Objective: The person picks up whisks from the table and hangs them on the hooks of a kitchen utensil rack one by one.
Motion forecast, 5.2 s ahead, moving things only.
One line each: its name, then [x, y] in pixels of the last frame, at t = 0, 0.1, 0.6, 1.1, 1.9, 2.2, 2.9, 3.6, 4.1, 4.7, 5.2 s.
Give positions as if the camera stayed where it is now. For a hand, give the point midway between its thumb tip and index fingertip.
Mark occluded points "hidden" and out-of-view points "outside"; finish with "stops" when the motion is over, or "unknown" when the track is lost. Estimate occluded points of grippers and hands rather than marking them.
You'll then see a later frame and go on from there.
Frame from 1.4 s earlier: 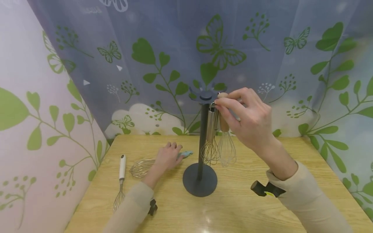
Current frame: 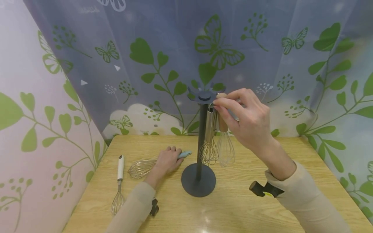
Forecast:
whisk with light blue handle: [160, 163] [160, 163] [160, 163] [159, 162] [160, 158] [161, 158] [165, 152] [170, 150] [172, 150] [175, 152] [180, 153]
left hand: [182, 154] [182, 154] [182, 154] [182, 151] [181, 147] [181, 145] [180, 137] [182, 134] [181, 133] [183, 132] [186, 132]

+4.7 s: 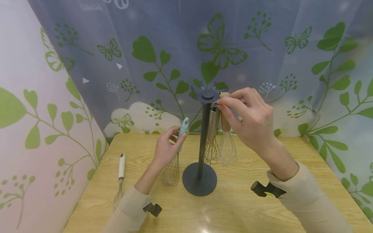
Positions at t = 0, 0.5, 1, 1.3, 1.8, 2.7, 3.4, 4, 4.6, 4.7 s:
whisk with light blue handle: [177, 151] [182, 152] [184, 152] [186, 151] [188, 151] [193, 153] [195, 149] [197, 147] stops
left hand: [185, 132] [188, 131] [189, 130] [190, 130] [192, 130] [199, 130] [200, 125] [201, 122] stops

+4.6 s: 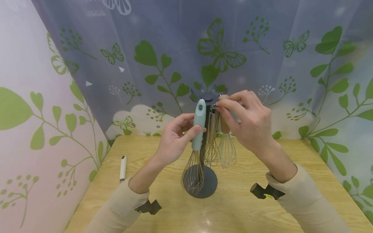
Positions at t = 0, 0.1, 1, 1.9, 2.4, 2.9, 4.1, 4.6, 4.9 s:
whisk with light blue handle: [196, 147] [196, 147] [197, 147] [199, 144] [199, 142] stops
left hand: [200, 123] [200, 123] [202, 123] [204, 122] [203, 124] [199, 127] [176, 129] [162, 131] [155, 134]

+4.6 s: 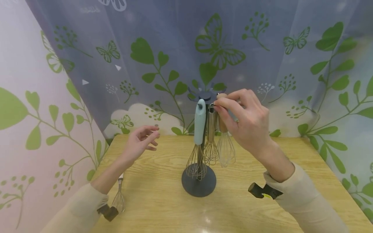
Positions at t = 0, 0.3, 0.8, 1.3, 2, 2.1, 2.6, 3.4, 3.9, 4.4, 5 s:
left hand: [160, 131] [153, 133] [142, 136] [134, 138] [129, 148] [127, 149] [122, 153] [123, 158] [125, 161] [127, 163] [129, 163]

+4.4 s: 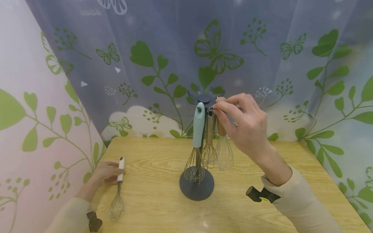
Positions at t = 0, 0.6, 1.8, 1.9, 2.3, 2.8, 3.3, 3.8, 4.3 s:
whisk with white handle: [119, 186] [123, 186] [137, 180] [138, 179] [143, 177] [151, 175] [157, 172] [162, 171] [167, 168]
left hand: [125, 166] [127, 165] [141, 158] [143, 157] [148, 153] [156, 151] [162, 148] [168, 147] [173, 144]

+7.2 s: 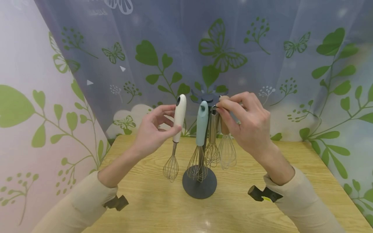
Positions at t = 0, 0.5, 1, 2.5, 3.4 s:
whisk with white handle: [177, 138] [178, 134] [179, 133] [182, 134] [185, 135]
left hand: [180, 118] [181, 113] [182, 114] [187, 117] [190, 118]

